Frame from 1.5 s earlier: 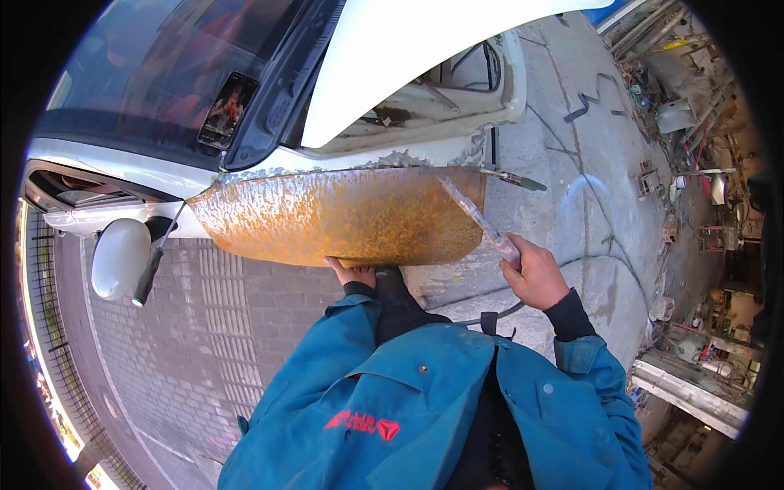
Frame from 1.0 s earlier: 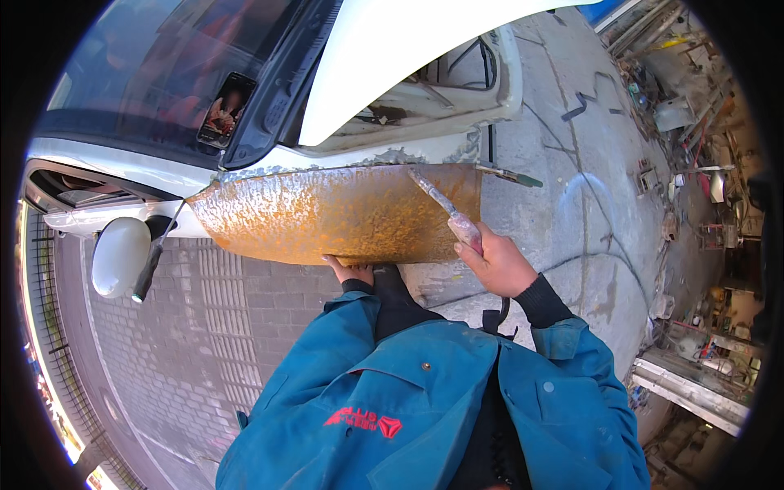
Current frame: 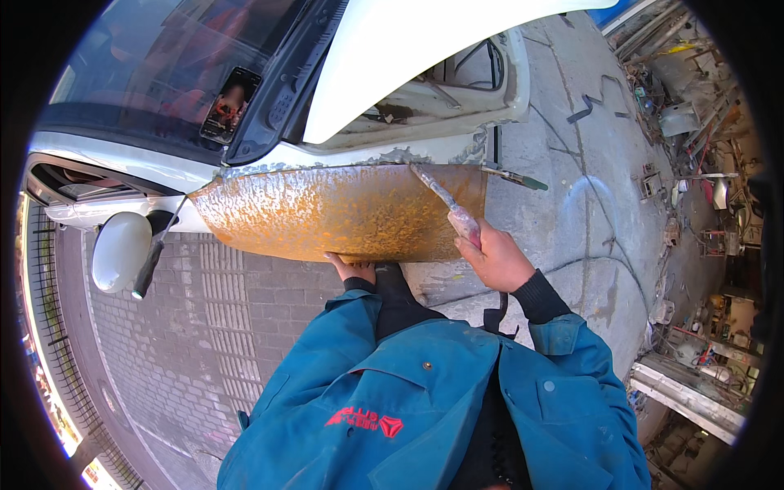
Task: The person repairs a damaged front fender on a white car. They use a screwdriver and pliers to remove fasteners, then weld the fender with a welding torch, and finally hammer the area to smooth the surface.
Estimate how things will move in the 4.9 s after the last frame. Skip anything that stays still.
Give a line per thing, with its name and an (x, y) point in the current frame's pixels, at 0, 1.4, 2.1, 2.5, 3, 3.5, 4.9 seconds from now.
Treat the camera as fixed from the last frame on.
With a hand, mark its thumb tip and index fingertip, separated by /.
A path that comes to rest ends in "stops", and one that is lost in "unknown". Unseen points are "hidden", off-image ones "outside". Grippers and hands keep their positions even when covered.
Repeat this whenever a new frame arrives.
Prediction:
welding torch: (452, 208) (452, 207) (454, 208) (455, 208) (455, 207) (456, 207) (444, 225)

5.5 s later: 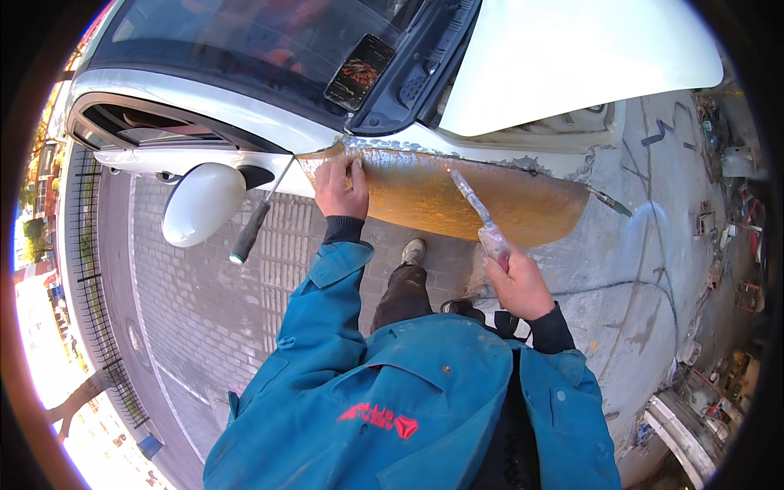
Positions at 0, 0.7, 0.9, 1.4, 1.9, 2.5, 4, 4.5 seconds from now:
welding torch: (486, 224) (419, 210) (415, 205) (414, 200) (412, 198) (438, 222) (461, 222) (391, 145)
left hand: (356, 161)/(352, 156) (357, 161)/(354, 186) (352, 160)/(355, 184) (350, 160)/(356, 184) (348, 156)/(357, 182) (337, 194)/(347, 212) (343, 184)/(339, 196) (348, 194)/(345, 204)
right hand: (485, 261)/(491, 251) (419, 247)/(437, 244) (414, 240)/(431, 237) (412, 235)/(432, 236) (412, 235)/(429, 230) (432, 259)/(445, 243) (448, 262)/(463, 241) (376, 181)/(394, 159)

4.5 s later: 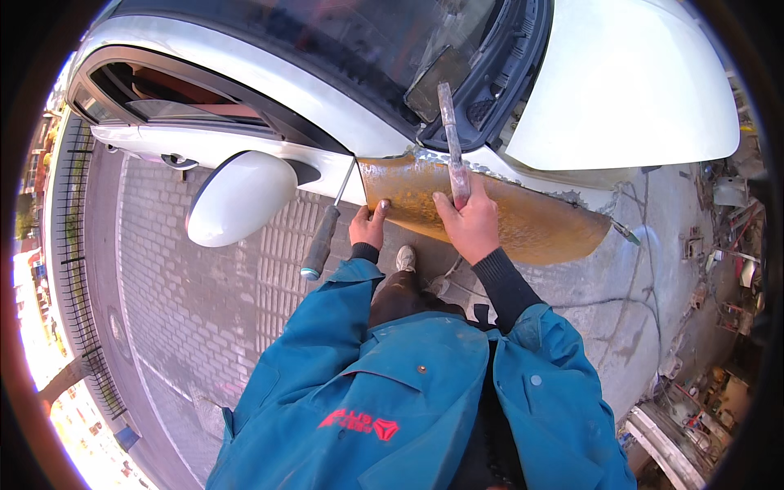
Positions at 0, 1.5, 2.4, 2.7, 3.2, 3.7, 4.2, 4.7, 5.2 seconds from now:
welding torch: (456, 163) (511, 252) (470, 307) (443, 293) (439, 274) (447, 304) (489, 331) (480, 267) (442, 231)
wooden-handled claw hammer: hidden hidden (462, 388) (462, 388) (446, 378) (467, 375) (490, 369) (481, 352) (517, 298)
left hand: (385, 201)/(376, 210) (373, 199)/(362, 209) (450, 344)/(453, 335) (424, 320)/(424, 314) (423, 307)/(425, 298) (427, 322)/(430, 315) (471, 357)/(484, 336) (475, 326)/(477, 312) (441, 268)/(435, 267)
right hand: (438, 197)/(456, 176) (481, 267)/(501, 253) (477, 345)/(479, 329) (438, 365)/(436, 365) (443, 371)/(442, 372) (463, 374)/(465, 371) (489, 373)/(489, 369) (484, 356)/(466, 325) (501, 309)/(508, 304)

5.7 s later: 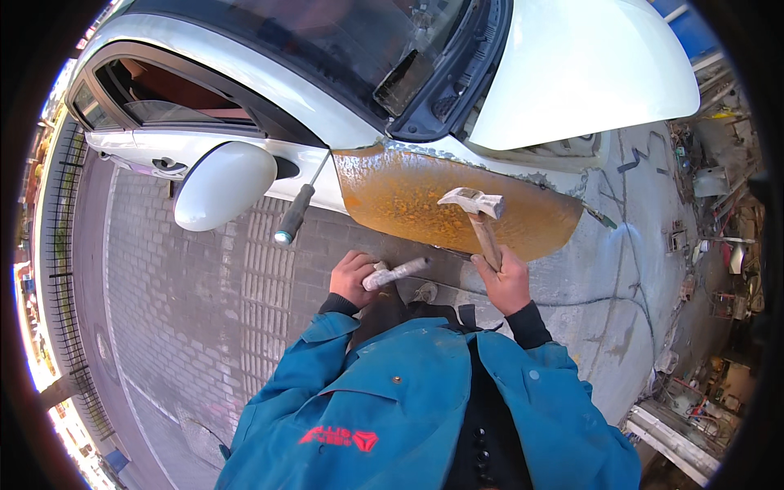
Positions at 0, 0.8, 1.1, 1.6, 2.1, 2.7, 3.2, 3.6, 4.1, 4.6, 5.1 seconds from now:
welding torch: (382, 278) (385, 248) (393, 249) (391, 250) (356, 263) (339, 244) stops
wooden-handled claw hammer: (484, 233) (428, 192) (427, 182) (424, 188) (418, 213) (385, 214) (384, 223) (391, 221) (382, 220) (379, 211) (365, 211)
left hand: (380, 280)/(376, 271) (378, 237)/(363, 213) (372, 247)/(360, 221) (373, 243)/(362, 223) (346, 249)/(337, 237) (328, 217)/(325, 206) (329, 218)/(325, 206) (330, 216)/(326, 203) stops
right hand: (473, 258)/(485, 255) (436, 200)/(446, 188) (433, 191)/(446, 180) (431, 198)/(443, 186) (415, 232)/(426, 227) (371, 226)/(383, 226) (368, 227)/(382, 227) (377, 217)/(389, 220) (369, 219)/(381, 221) (367, 219)/(378, 220) (353, 222)/(367, 223)

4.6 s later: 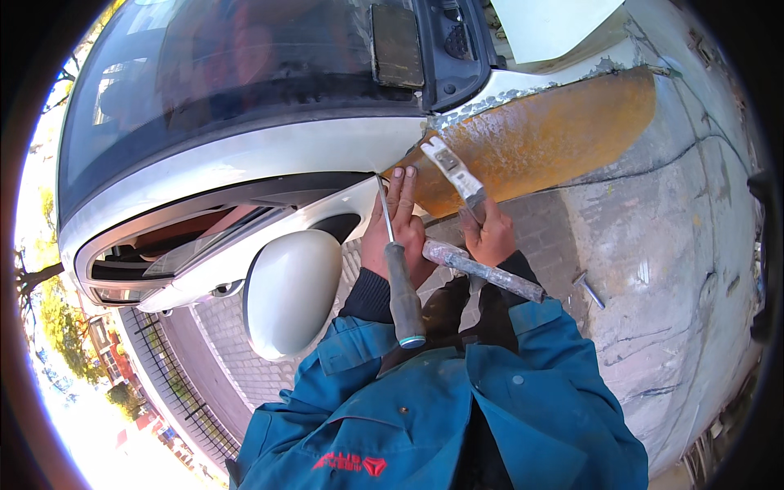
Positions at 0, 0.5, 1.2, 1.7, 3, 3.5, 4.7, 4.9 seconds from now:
welding torch: (458, 258) (458, 260) (459, 259) (458, 258) (462, 254) (466, 252) (486, 236) (485, 236)
wooden-handled claw hammer: (473, 202) (458, 212) (455, 211) (460, 210) (486, 192) (507, 186) (540, 128) (532, 141)
left hand: (425, 241)/(410, 228) (421, 236)/(409, 223) (419, 231)/(411, 225) (422, 236)/(410, 228) (430, 243)/(413, 226) (434, 242)/(415, 223) (441, 225)/(427, 210) (440, 223)/(429, 209)
right hand: (462, 214)/(474, 209) (450, 228)/(464, 218) (448, 226)/(465, 223) (452, 221)/(466, 215) (470, 210)/(486, 211) (492, 196)/(508, 203) (533, 167)/(557, 171) (532, 175)/(554, 179)

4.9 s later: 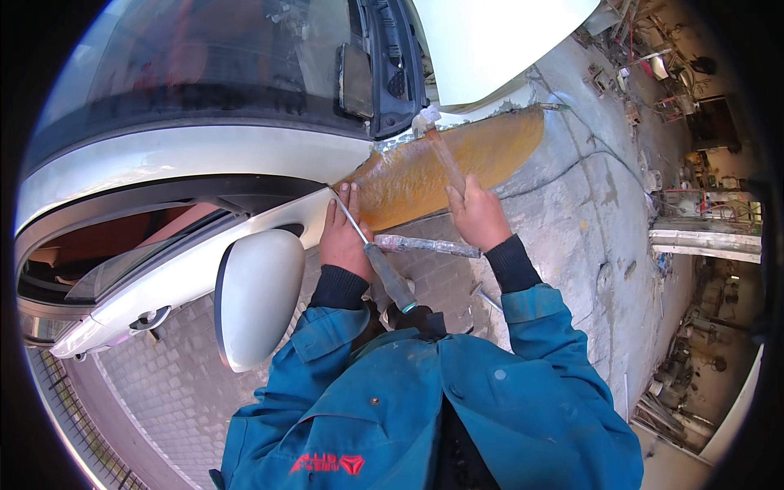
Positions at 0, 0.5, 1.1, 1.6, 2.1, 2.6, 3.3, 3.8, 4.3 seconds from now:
welding torch: (408, 243) (409, 244) (408, 244) (393, 250) (396, 244) (418, 270) (426, 265) (358, 313) (332, 303)
wooden-handled claw hammer: (448, 163) (454, 163) (457, 159) (470, 204) (475, 191) (506, 200) (499, 199) (437, 215) (415, 222)
left hand: (369, 234)/(358, 223) (363, 230)/(358, 206) (373, 246)/(360, 230) (365, 250)/(354, 230) (375, 247)/(356, 242) (395, 260)/(389, 245) (398, 280)/(391, 267) (371, 311)/(363, 310) (357, 292)/(353, 297)
right hand: (448, 188)/(464, 191) (455, 185)/(471, 188) (456, 184)/(469, 189) (462, 223)/(472, 223) (468, 214)/(477, 216) (488, 223)/(487, 230) (499, 217)/(493, 222) (449, 228)/(449, 211) (415, 234)/(423, 214)

